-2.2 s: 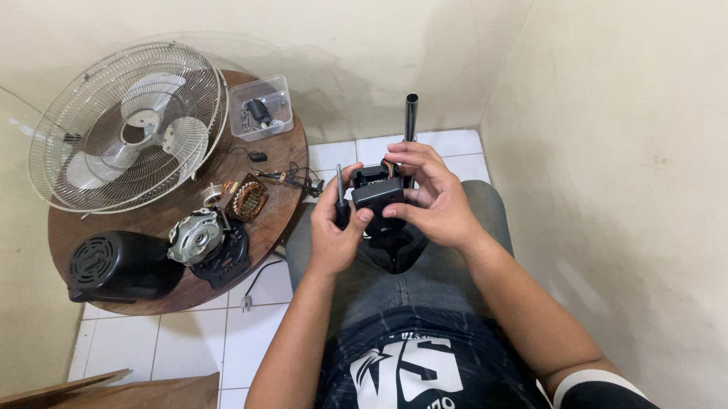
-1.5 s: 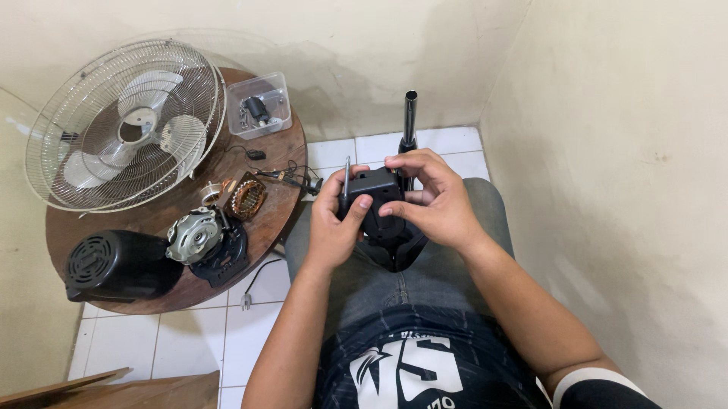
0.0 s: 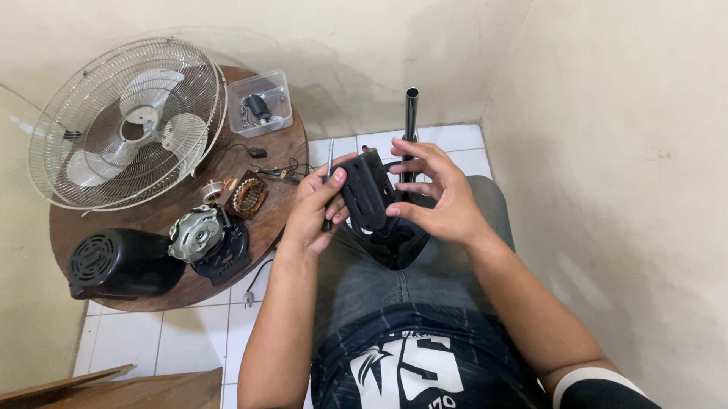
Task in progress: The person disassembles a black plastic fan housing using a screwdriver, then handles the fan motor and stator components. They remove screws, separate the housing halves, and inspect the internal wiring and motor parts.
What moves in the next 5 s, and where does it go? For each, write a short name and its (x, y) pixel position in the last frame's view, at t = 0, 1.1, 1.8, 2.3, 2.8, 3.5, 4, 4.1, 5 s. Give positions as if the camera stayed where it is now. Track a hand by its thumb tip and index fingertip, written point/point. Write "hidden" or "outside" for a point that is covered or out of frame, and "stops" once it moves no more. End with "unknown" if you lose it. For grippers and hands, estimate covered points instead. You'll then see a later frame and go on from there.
black plastic switch housing with wires: (367, 191) (367, 168) (367, 165) (373, 163) (378, 160) (385, 156) (383, 162) (390, 166) (402, 177)
black-handled screwdriver: (329, 186) (333, 205) (336, 201) (339, 201) (343, 195) (348, 193) (347, 171) (350, 164) (367, 164)
left hand: (343, 169)/(358, 157) (328, 160)/(339, 168) (333, 155)/(342, 160) (341, 152)/(348, 157) (349, 146)/(358, 150) (361, 144)/(366, 147) (366, 147)/(371, 153) (376, 153)/(379, 149) (402, 178)/(400, 145)
right hand: (388, 212)/(396, 142) (374, 210)/(379, 157) (377, 209)/(383, 151) (383, 208)/(393, 153) (393, 204)/(401, 152) (399, 197)/(408, 149) (399, 204)/(411, 160) (404, 190)/(416, 154) (411, 186)/(422, 154)

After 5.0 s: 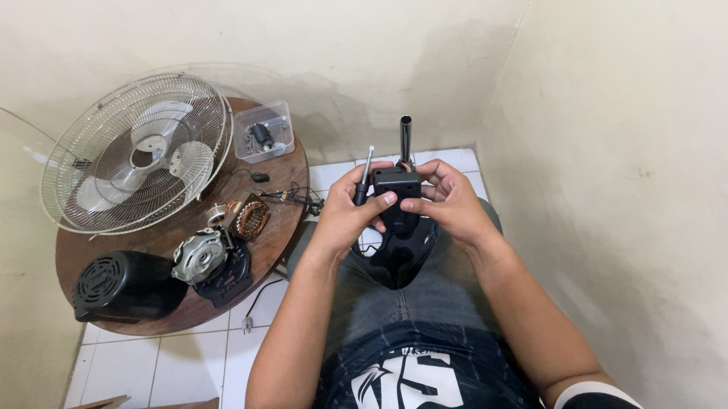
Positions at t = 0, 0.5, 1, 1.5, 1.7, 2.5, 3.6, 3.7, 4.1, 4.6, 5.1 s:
black plastic switch housing with wires: (396, 195) (391, 185) (394, 177) (397, 181) (397, 181) (388, 174) (369, 160) stops
black-handled screwdriver: (363, 184) (355, 171) (356, 163) (358, 164) (357, 169) hidden (334, 180) (333, 180) stops
left hand: (395, 196)/(393, 167) (386, 172)/(381, 149) (390, 170)/(384, 145) (391, 170)/(384, 141) (393, 179)/(383, 140) (385, 182)/(374, 147) (369, 194)/(349, 135) (366, 191)/(346, 132) (362, 192)/(347, 134) (365, 197)/(345, 137) (367, 197)/(346, 134)
right hand: (404, 204)/(413, 175) (399, 190)/(404, 158) (405, 183)/(410, 152) (409, 177)/(409, 151) (409, 175)/(407, 152) (399, 170)/(397, 161) (378, 185)/(393, 155) (377, 186)/(391, 156) (373, 189)/(390, 160) (373, 192)/(395, 163) (377, 188)/(389, 166)

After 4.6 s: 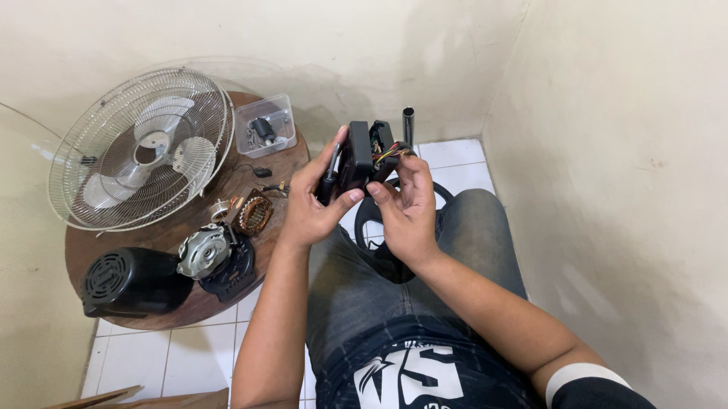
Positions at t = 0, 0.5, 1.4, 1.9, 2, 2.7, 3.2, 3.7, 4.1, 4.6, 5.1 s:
black plastic switch housing with wires: (366, 156) (364, 153) (367, 153) (378, 151) (378, 149) (369, 154) (364, 168) (362, 178) (352, 181) (360, 188) (366, 189)
black-handled screwdriver: (328, 181) (327, 180) (334, 178) (347, 183) (347, 183) (341, 178) (331, 185) (324, 190) (312, 194) (318, 201) (326, 201)
left hand: (364, 192)/(342, 131) (366, 193)/(342, 129) (368, 197)/(347, 129) (381, 185)/(354, 132) (383, 183)/(351, 130) (383, 184)/(348, 134) (370, 196)/(354, 148) (365, 214)/(347, 157) (355, 214)/(337, 157) (360, 223)/(348, 161) (364, 229)/(352, 162)
right hand: (373, 187)/(394, 156) (377, 183)/(388, 159) (376, 186)/(379, 166) (377, 178)/(386, 148) (377, 177)/(386, 147) (410, 162)/(390, 159) (387, 185)/(393, 175) (385, 193)/(380, 172) (377, 200)/(374, 185) (371, 218)/(381, 167) (374, 222)/(375, 153)

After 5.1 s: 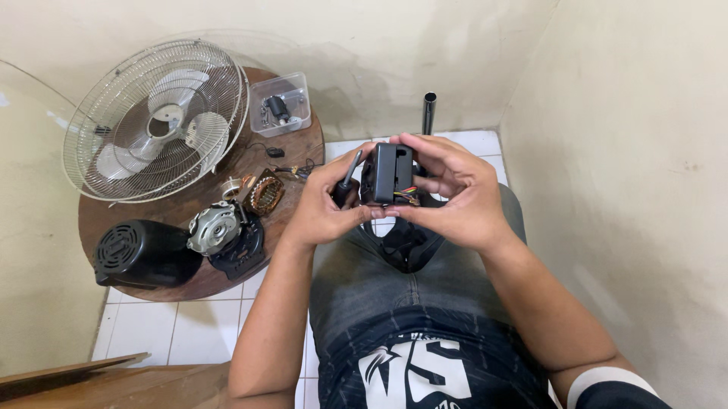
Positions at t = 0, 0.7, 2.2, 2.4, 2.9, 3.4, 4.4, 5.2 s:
black plastic switch housing with wires: (388, 175) (390, 200) (391, 202) (392, 203) (394, 205) (395, 204) (407, 166) (412, 159)
black-handled screwdriver: (345, 185) (340, 194) (338, 194) (340, 197) (345, 197) (347, 197) (374, 183) (379, 189)
left hand: (382, 217)/(373, 146) (381, 227)/(384, 157) (374, 224)/(381, 160) (376, 229)/(385, 163) (374, 223)/(390, 163) (375, 216)/(394, 158) (415, 197)/(386, 130) (417, 180)/(373, 125)
right hand: (395, 210)/(402, 137) (389, 238)/(408, 167) (393, 241)/(412, 174) (396, 238)/(411, 177) (395, 240)/(411, 180) (393, 238)/(410, 180) (424, 194)/(442, 135) (414, 179)/(428, 132)

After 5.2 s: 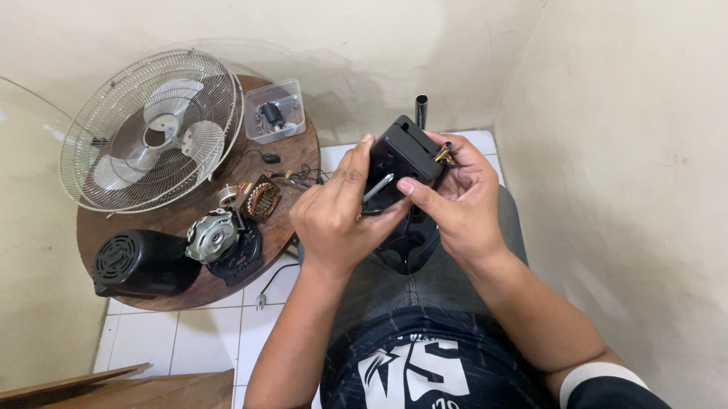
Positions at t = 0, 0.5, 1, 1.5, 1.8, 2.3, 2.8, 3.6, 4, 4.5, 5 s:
black plastic switch housing with wires: (403, 162) (408, 173) (403, 191) (400, 202) (397, 207) (389, 215) (373, 211) (373, 165) (362, 161) (364, 165) (359, 178)
black-handled screwdriver: (371, 193) (345, 180) (346, 187) (346, 202) (343, 204) (342, 210) (332, 189) (340, 173) (324, 171) (323, 180) (314, 187)
left hand: (408, 183)/(363, 130) (391, 187)/(381, 147) (392, 191)/(379, 166) (386, 208)/(380, 170) (380, 210)/(379, 174) (375, 222)/(376, 182) (349, 192)/(368, 175) (392, 189)/(355, 120) (377, 189)/(348, 140) (371, 197)/(341, 143) (363, 212)/(336, 154)
right hand: (405, 182)/(417, 136) (424, 173)/(421, 138) (415, 201)/(407, 159) (412, 227)/(412, 177) (414, 245)/(421, 156) (414, 252)/(430, 194) (413, 212)/(400, 169) (402, 174)/(408, 144) (403, 167)/(410, 137) (407, 163)/(413, 133) (402, 164)/(384, 163)

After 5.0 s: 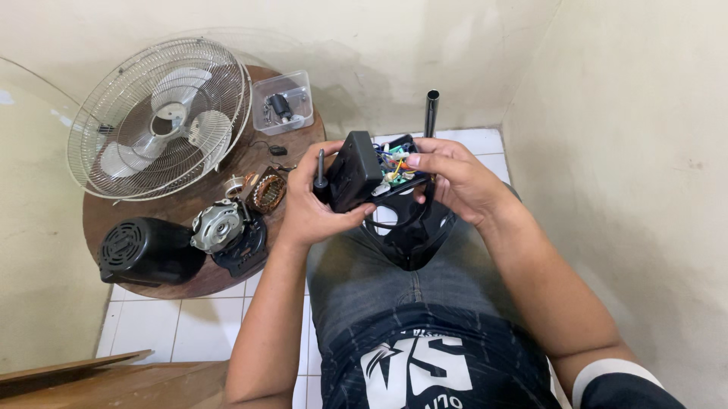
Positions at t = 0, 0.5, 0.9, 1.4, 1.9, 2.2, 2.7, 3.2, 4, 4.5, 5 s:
black plastic switch housing with wires: (367, 172) (366, 173) (368, 177) (368, 175) (370, 174) (380, 173) (377, 170) (381, 170) (382, 163) (371, 169) (371, 176)
black-handled screwdriver: (321, 180) (320, 181) (324, 182) (323, 181) (333, 180) (351, 170) (352, 179) (360, 179) (364, 180) (347, 188) (338, 196)
left hand: (370, 206)/(344, 146) (366, 209)/(350, 150) (370, 212)/(357, 156) (370, 210)/(357, 155) (379, 213)/(365, 142) (388, 208)/(375, 133) (380, 202)/(371, 135) (387, 203)/(374, 131) (382, 193)/(369, 125) (375, 198)/(358, 143) (376, 206)/(356, 152)
right hand: (411, 158)/(392, 156) (407, 172)/(380, 139) (413, 179)/(380, 162) (417, 153)/(380, 163) (401, 173)/(383, 152) (413, 182)/(387, 138) (406, 179)/(385, 127) (421, 168)/(386, 122) (432, 159)/(401, 136) (414, 182)/(415, 164) (422, 196)/(420, 190)

